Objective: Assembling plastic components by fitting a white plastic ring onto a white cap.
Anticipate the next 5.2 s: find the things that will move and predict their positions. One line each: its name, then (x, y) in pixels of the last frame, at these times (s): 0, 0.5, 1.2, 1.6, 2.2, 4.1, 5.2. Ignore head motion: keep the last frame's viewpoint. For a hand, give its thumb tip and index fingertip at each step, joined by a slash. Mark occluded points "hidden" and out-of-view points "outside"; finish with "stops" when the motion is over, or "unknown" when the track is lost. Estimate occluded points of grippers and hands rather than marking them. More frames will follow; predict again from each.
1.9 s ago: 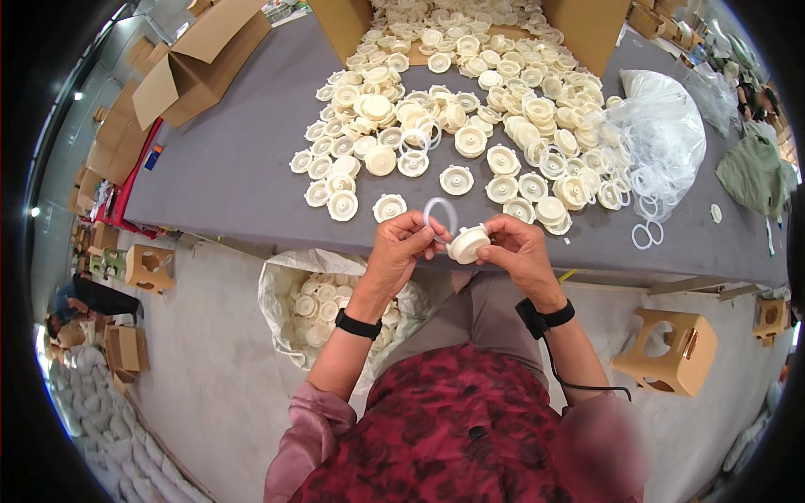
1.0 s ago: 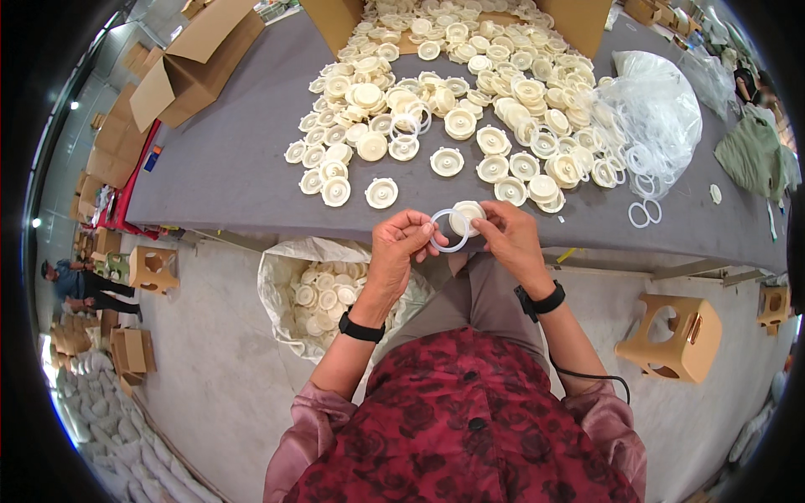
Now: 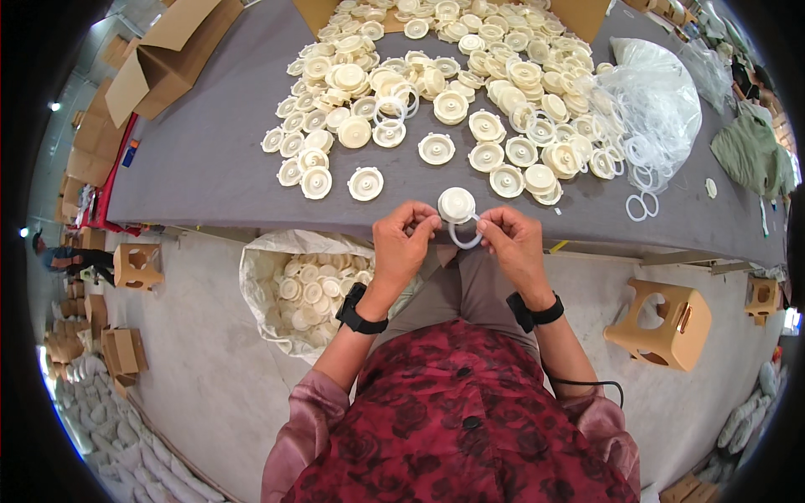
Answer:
white plastic cap: (457, 205) (459, 203) (463, 205) (461, 204) (459, 213) (464, 263) (468, 271)
translucent white plastic ring: (465, 231) (459, 203) (463, 204) (462, 202) (458, 213) (464, 265) (468, 273)
left hand: (435, 219)/(435, 214) (442, 206)/(441, 190) (461, 221)/(452, 193) (462, 222)/(452, 192) (458, 227)/(449, 198) (450, 271)/(448, 247) (450, 272)/(454, 252)
right hand: (481, 222)/(479, 225) (473, 192)/(474, 193) (482, 196)/(478, 197) (486, 204)/(483, 196) (479, 218)/(478, 206) (484, 262)/(480, 252) (489, 262)/(482, 244)

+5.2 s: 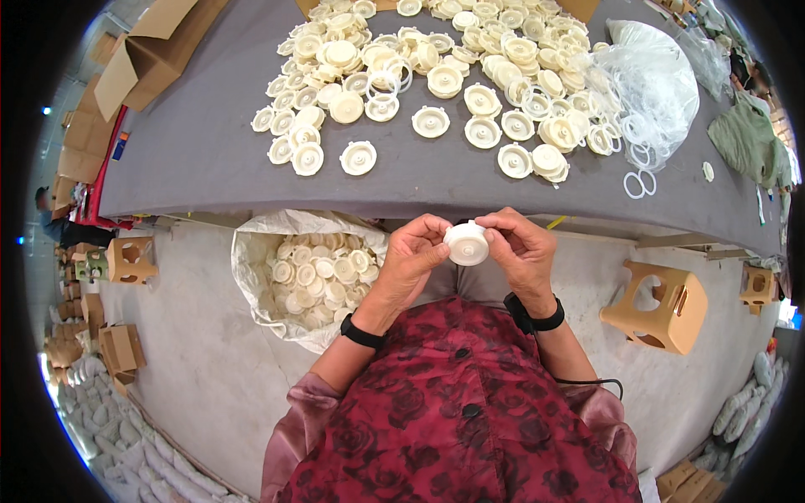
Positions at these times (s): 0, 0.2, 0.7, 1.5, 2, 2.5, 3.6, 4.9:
white plastic cap: (467, 243) (456, 252) (455, 251) (456, 267) (467, 250) (455, 262) (377, 276) hidden
translucent white plastic ring: (467, 245) (456, 254) (455, 253) (456, 269) (467, 252) (455, 264) hidden hidden
white plastic cap: (358, 157) (358, 157) (358, 157) (358, 157) (358, 157) (358, 157) (358, 157) (377, 164)
translucent white plastic ring: (382, 86) (382, 86) (382, 86) (382, 86) (382, 86) (382, 86) (382, 86) (401, 134)
left hand: (448, 244)/(451, 224) (441, 246)/(445, 235) (451, 245)/(456, 236) (449, 261)/(452, 257) (448, 250)/(453, 237) (454, 256)/(456, 256) (373, 283)/(371, 274) (370, 172)/(376, 164)
right hand: (488, 234)/(480, 216) (481, 244)/(471, 226) (471, 247)/(466, 233) (473, 254)/(463, 235) (484, 241)/(479, 222) (471, 253)/(463, 238) (463, 248)/(459, 228) (422, 128)/(417, 122)

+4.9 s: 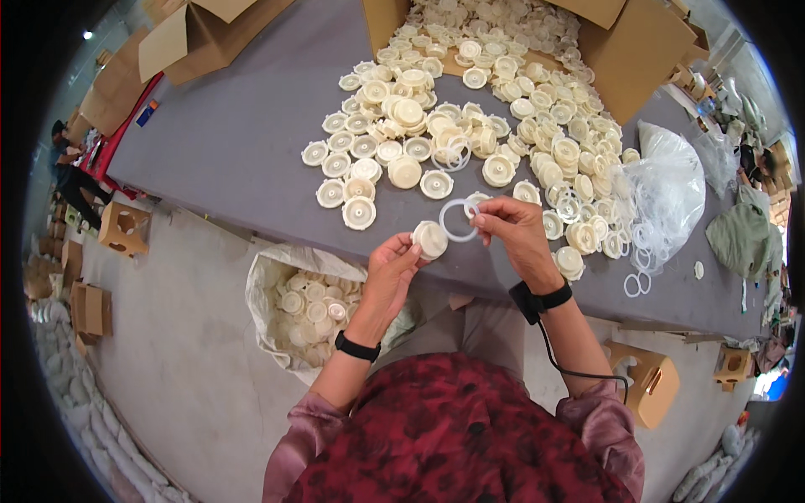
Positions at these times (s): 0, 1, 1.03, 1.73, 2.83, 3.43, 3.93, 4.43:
white plastic cap: (429, 240) (462, 273) (462, 274) (472, 268) (474, 303) (473, 295) (474, 308) (482, 297)
translucent white plastic ring: (459, 220) (464, 275) (464, 276) (471, 269) (472, 305) (471, 297) (473, 310) (481, 299)
left hand: (418, 244)/(423, 236) (445, 274)/(453, 262) (445, 274)/(452, 262) (454, 274)/(461, 259) (452, 301)/(463, 293) (459, 291)/(463, 265) (458, 313)/(464, 288) (460, 307)/(463, 289)
right hand: (477, 218)/(473, 211) (476, 268)/(475, 264) (477, 268)/(475, 264) (485, 277)/(479, 260) (487, 301)/(482, 291) (481, 298)/(473, 287) (487, 302)/(481, 289) (498, 293)/(493, 274)

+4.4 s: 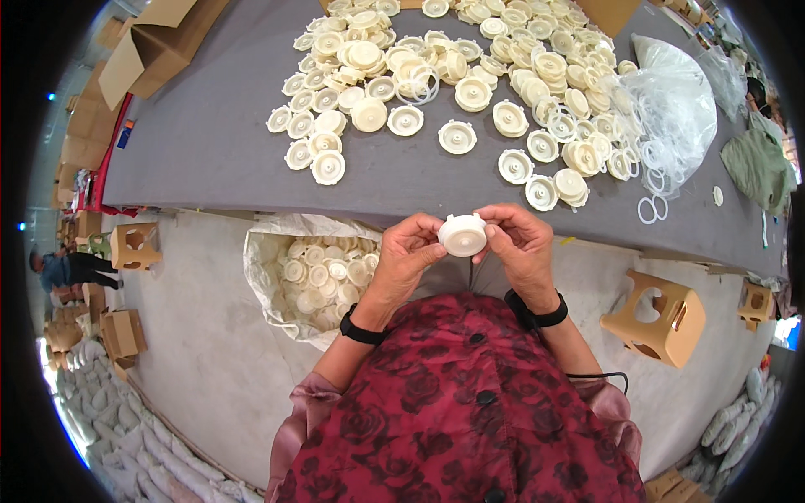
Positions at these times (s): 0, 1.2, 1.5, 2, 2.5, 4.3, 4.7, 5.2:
white plastic cap: (463, 235) (450, 244) (448, 250) (443, 257) (449, 255) hidden hidden hidden
translucent white plastic ring: (463, 238) (450, 246) (448, 252) (443, 260) (450, 258) hidden hidden hidden
white plastic cap: (405, 121) (405, 121) (405, 121) (405, 121) (405, 121) (412, 117) (426, 151) (419, 176)
translucent white plastic ring: (416, 83) (416, 83) (416, 83) (416, 83) (416, 83) (411, 144) (424, 157) (413, 176)
left hand: (447, 249)/(448, 229) (431, 244)/(440, 237) (431, 250)/(439, 245) (439, 251)/(443, 248) (436, 256)/(436, 246) (404, 138)/(399, 135) (422, 151)/(413, 156) (393, 171)/(410, 166)
right hand: (487, 228)/(478, 208) (476, 243)/(466, 230) (473, 248)/(462, 232) (462, 250)/(453, 236) (466, 246)/(462, 242) unknown

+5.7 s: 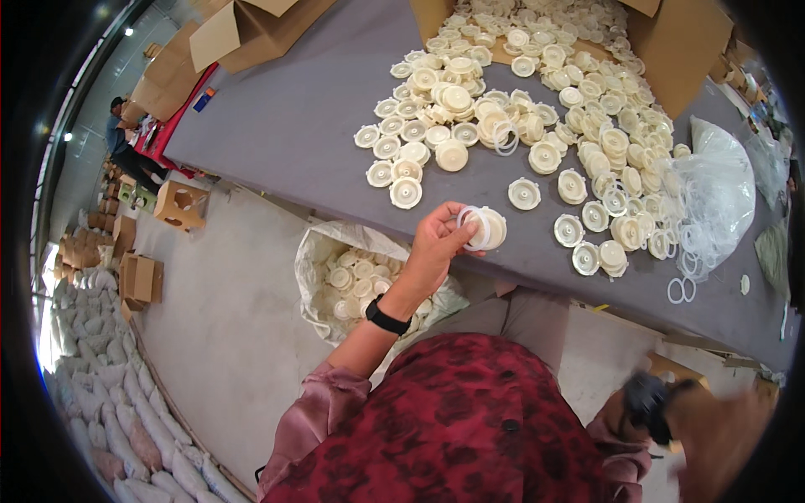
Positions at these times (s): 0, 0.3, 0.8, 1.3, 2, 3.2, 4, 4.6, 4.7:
white plastic cap: (487, 229) (489, 237) (491, 246) (486, 248) (503, 240) (506, 264) (490, 284) stops
translucent white plastic ring: (473, 228) (476, 236) (489, 248) (489, 251) (504, 240) (506, 267) (491, 286) stops
left hand: (474, 222)/(476, 213) (481, 237)/(475, 222) (476, 239)/(476, 230) (469, 243)/(470, 232) (492, 255)/(489, 218) (488, 265)/(491, 240) (486, 279)/(494, 267) (477, 281)/(483, 275) (478, 282)/(482, 276)

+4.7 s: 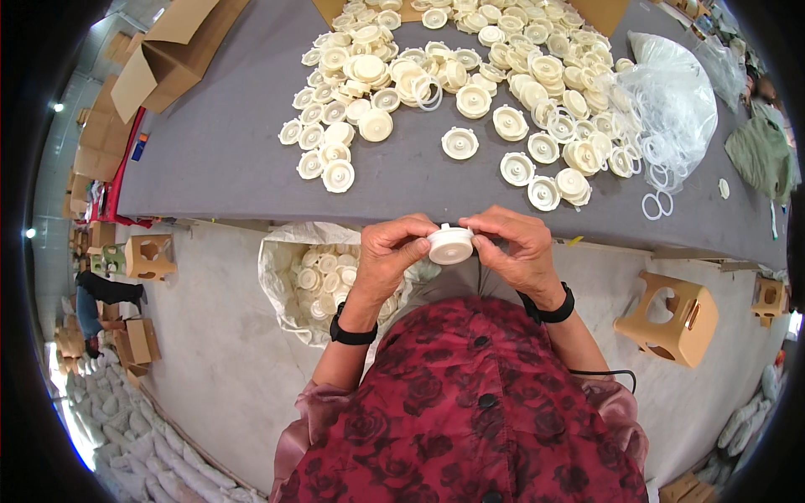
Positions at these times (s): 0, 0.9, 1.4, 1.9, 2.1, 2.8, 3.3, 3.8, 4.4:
white plastic cap: (450, 244) (458, 243) (443, 260) hidden hidden hidden hidden hidden hidden
translucent white plastic ring: (450, 246) (458, 246) (443, 263) hidden hidden hidden hidden hidden hidden
white plastic cap: (459, 143) (459, 143) (459, 143) (462, 147) (463, 149) (466, 154) (467, 186) (466, 203) (460, 190)
translucent white plastic ring: (426, 91) (426, 91) (426, 91) (426, 91) (432, 92) (488, 140) (477, 178) (473, 200) (462, 187)
left hand: (434, 246)/(438, 239) (437, 241)/(442, 233) (440, 253)/(441, 251) (353, 272)/(348, 255) (398, 234)/(394, 216) (453, 152)/(445, 151) (459, 185)/(459, 171) (458, 194)/(458, 189) (445, 193)/(442, 183)
right hand: (478, 241)/(467, 223) (483, 236)/(477, 229) (460, 253)/(456, 237) (433, 142)/(442, 132) (425, 117)/(436, 113) (499, 154)/(503, 151) (491, 192)/(492, 187) (476, 223)/(482, 208) (482, 209)/(487, 195)

